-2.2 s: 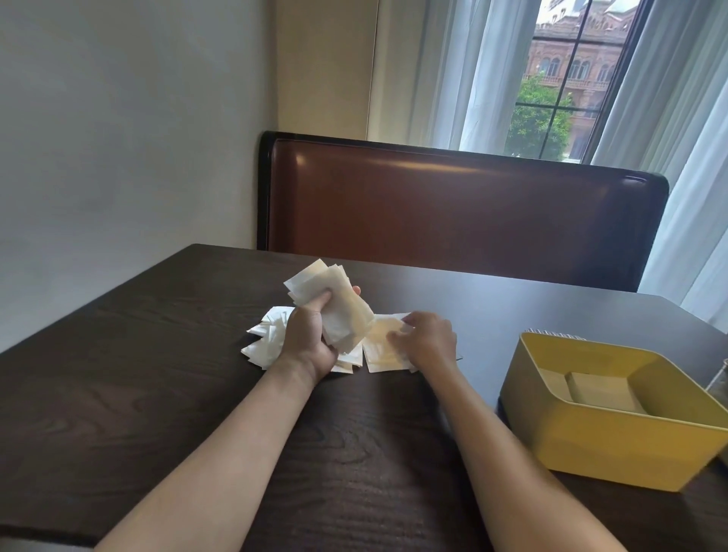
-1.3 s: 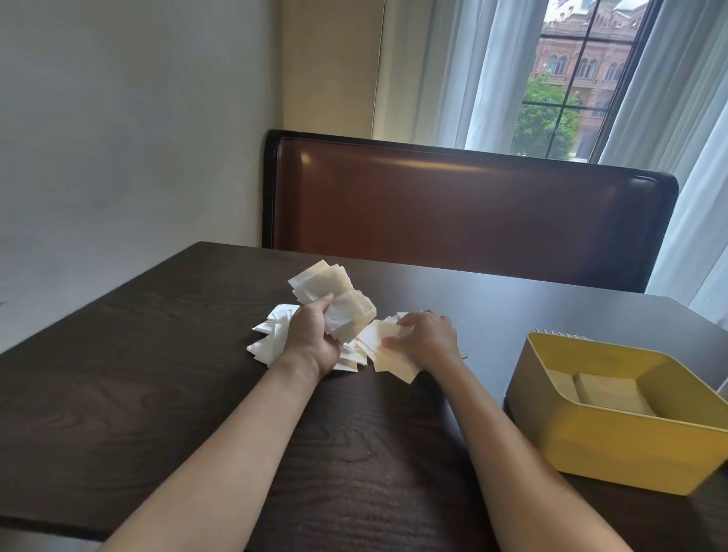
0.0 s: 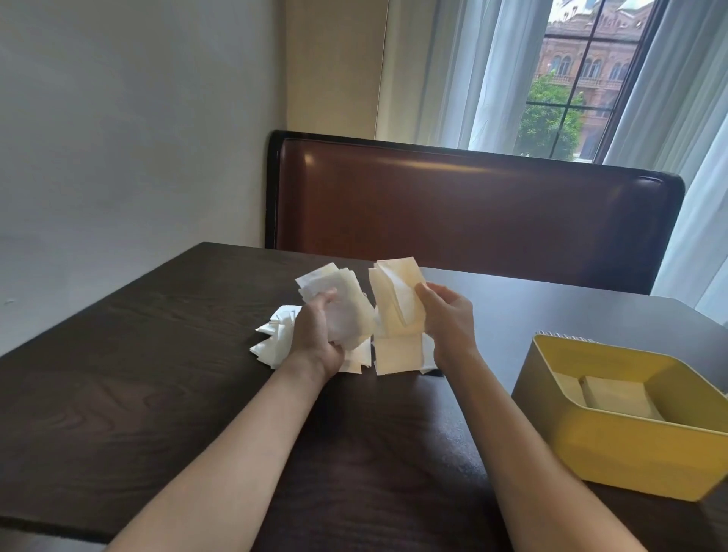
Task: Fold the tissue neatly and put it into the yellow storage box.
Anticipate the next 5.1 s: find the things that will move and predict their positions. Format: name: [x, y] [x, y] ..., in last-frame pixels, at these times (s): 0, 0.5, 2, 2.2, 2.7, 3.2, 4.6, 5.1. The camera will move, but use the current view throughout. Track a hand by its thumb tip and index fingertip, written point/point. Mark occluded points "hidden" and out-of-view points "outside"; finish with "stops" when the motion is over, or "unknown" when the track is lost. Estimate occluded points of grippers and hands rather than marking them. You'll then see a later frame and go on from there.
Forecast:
thick stack of white tissues: [342, 305] [356, 309] [368, 308] [370, 307] [364, 314] [339, 304] [362, 318] [364, 325]
left hand: [338, 289]/[355, 286] [358, 292]/[375, 291] [349, 292]/[374, 294] [344, 293]/[362, 294] [343, 276]/[375, 295] [332, 286]/[339, 289] [359, 302]/[368, 301] [361, 310]/[368, 310]
right hand: [422, 282]/[417, 281] [432, 277]/[426, 278] [398, 289]/[388, 290] [418, 292]/[406, 297] [383, 309]/[371, 302] [385, 324]/[385, 327] [416, 341]/[428, 332] [414, 341]/[422, 346]

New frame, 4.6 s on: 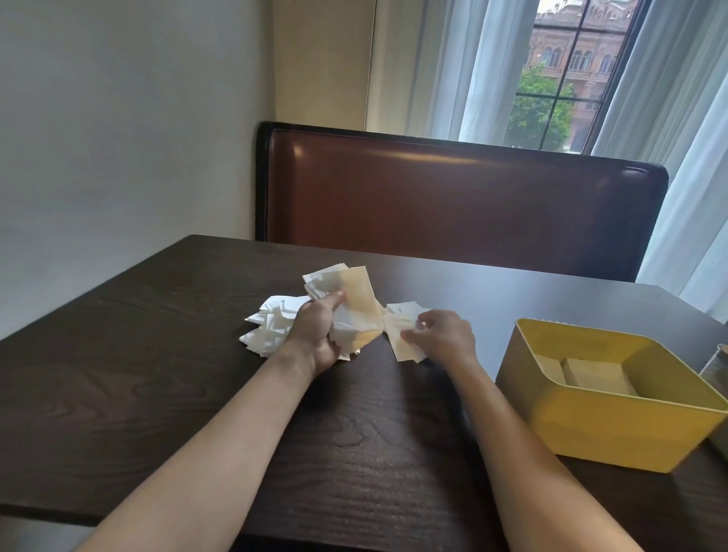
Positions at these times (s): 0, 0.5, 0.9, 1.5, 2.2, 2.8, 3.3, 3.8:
thick stack of white tissues: [350, 306] [353, 313] [365, 319] [364, 306] [362, 319] [361, 323] [378, 328] [375, 315]
left hand: [347, 291]/[356, 290] [349, 298]/[357, 298] [348, 276]/[376, 300] [353, 294]/[362, 293] [355, 309]/[350, 311] [352, 313]/[351, 316] [361, 316]/[376, 317] [367, 304]/[373, 308]
right hand: [404, 329]/[417, 320] [402, 329]/[410, 333] [398, 289]/[394, 294] [416, 329]/[429, 337] [416, 296]/[419, 300] [428, 284]/[434, 279] [435, 274]/[437, 262] [400, 302]/[397, 293]

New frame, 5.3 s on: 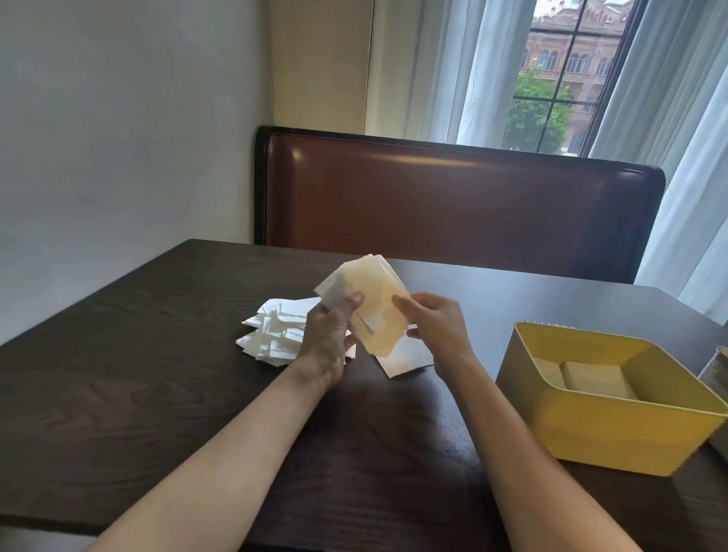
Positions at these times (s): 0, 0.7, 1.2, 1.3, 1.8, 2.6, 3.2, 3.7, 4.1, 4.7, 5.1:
thick stack of white tissues: [371, 305] [378, 318] [400, 318] [405, 324] [418, 368] [420, 370] [418, 375] [417, 375] [416, 374] [420, 386] [426, 396]
left hand: [363, 297]/[361, 292] [370, 306]/[369, 303] [388, 322]/[385, 293] [392, 330]/[392, 297] [403, 345]/[400, 340] [389, 329]/[395, 332] [384, 329]/[395, 330] [387, 323]/[394, 320] [378, 330]/[398, 327] [383, 335]/[395, 322] [406, 319]/[429, 337]
right hand: [396, 295]/[394, 301] [401, 301]/[394, 316] [413, 323]/[412, 311] [422, 331]/[417, 316] [436, 360]/[447, 337] [437, 327]/[443, 333] [454, 329]/[442, 331] [442, 322]/[428, 340] [440, 325]/[431, 335] [456, 327]/[441, 339] [472, 323]/[444, 352]

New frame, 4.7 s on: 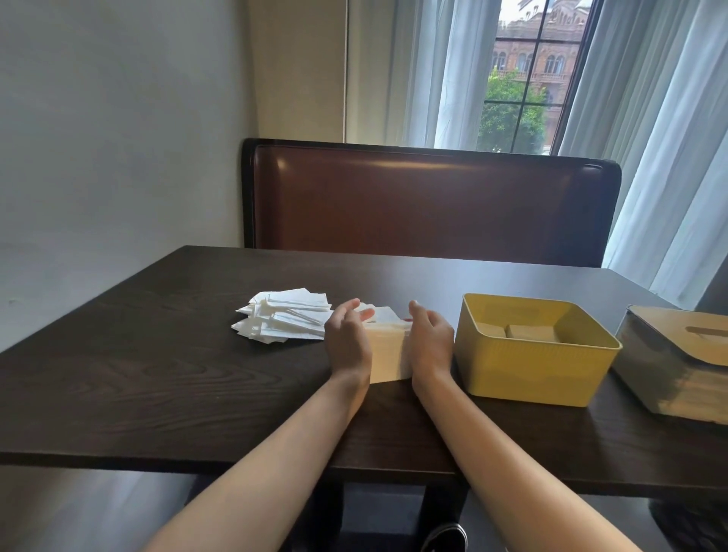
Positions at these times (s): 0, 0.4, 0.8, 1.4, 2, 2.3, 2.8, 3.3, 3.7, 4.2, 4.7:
thick stack of white tissues: [388, 352] [391, 358] [391, 349] [389, 345] [389, 355] [391, 358] [392, 315] [461, 283] [495, 274] [544, 272] [523, 307]
left hand: [354, 311]/[365, 300] [370, 293]/[392, 309] [387, 341]/[379, 321] [359, 302]/[366, 302] [354, 295]/[371, 301] [365, 313]/[382, 316] [344, 270]/[377, 281] [431, 278]/[434, 276] [447, 248]/[456, 263] [531, 290]/[511, 266] [472, 252]/[472, 263]
right hand: [415, 301]/[405, 313] [428, 296]/[405, 322] [434, 292]/[414, 319] [409, 308]/[402, 312] [411, 304]/[398, 309] [420, 304]/[398, 329] [405, 277]/[408, 283] [473, 235]/[469, 260] [495, 252]/[491, 255] [529, 254]/[530, 256] [508, 297]/[508, 303]

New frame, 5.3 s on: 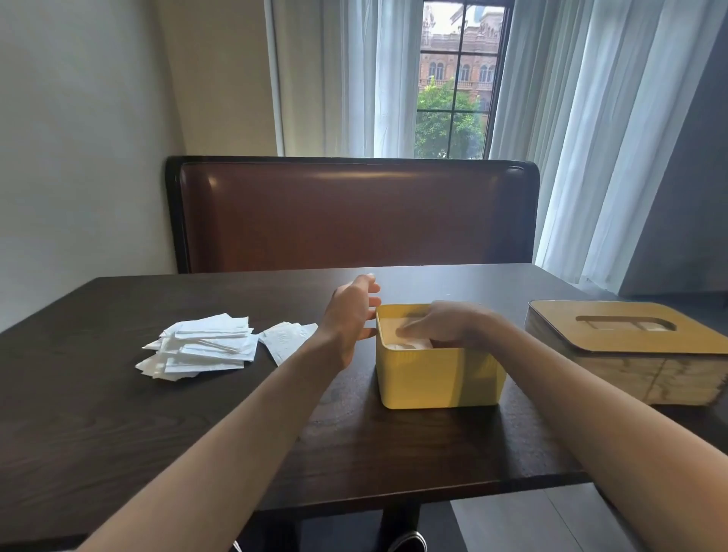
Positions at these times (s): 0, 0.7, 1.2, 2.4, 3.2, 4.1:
thin stack of white tissues: [288, 340] [288, 340] [288, 340] [289, 347] [290, 326] [281, 327]
left hand: [369, 273]/[382, 286] [357, 271]/[378, 288] [339, 261]/[369, 281] [238, 296]/[275, 305] [271, 318]/[256, 309] [257, 309]/[257, 300]
right hand: [393, 326]/[411, 332] [394, 299]/[393, 324] [401, 262]/[389, 296] [296, 334]/[306, 327] [313, 303]/[319, 296] [294, 313]/[290, 315]

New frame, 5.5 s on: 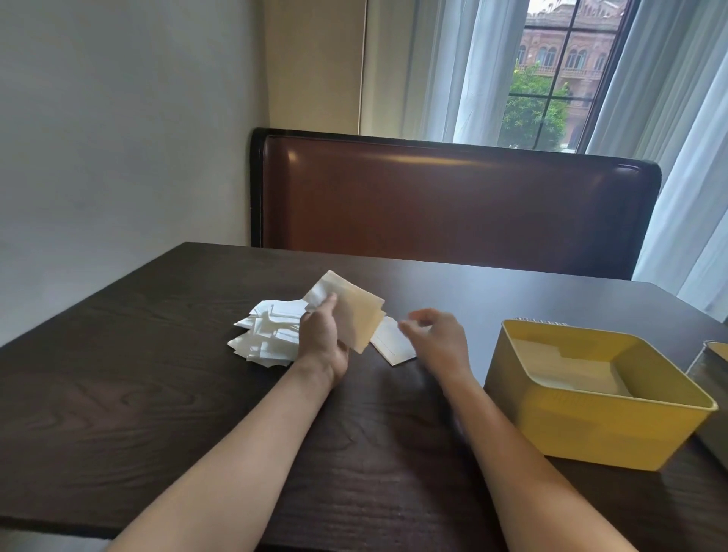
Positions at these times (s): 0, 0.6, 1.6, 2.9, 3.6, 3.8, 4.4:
thin stack of white tissues: [349, 310] [355, 322] [384, 304] [386, 328] [389, 335] [382, 332] [297, 301]
left hand: [337, 294]/[345, 294] [325, 286]/[358, 293] [363, 295]/[366, 290] [357, 294]/[373, 297] [396, 311]/[387, 312] [377, 321]/[377, 321] [300, 292]/[307, 293]
right hand: [401, 317]/[407, 316] [421, 293]/[421, 289] [404, 303]/[405, 300] [400, 311]/[397, 298] [408, 303]/[400, 301] [402, 301]/[392, 305] [359, 286]/[350, 289]

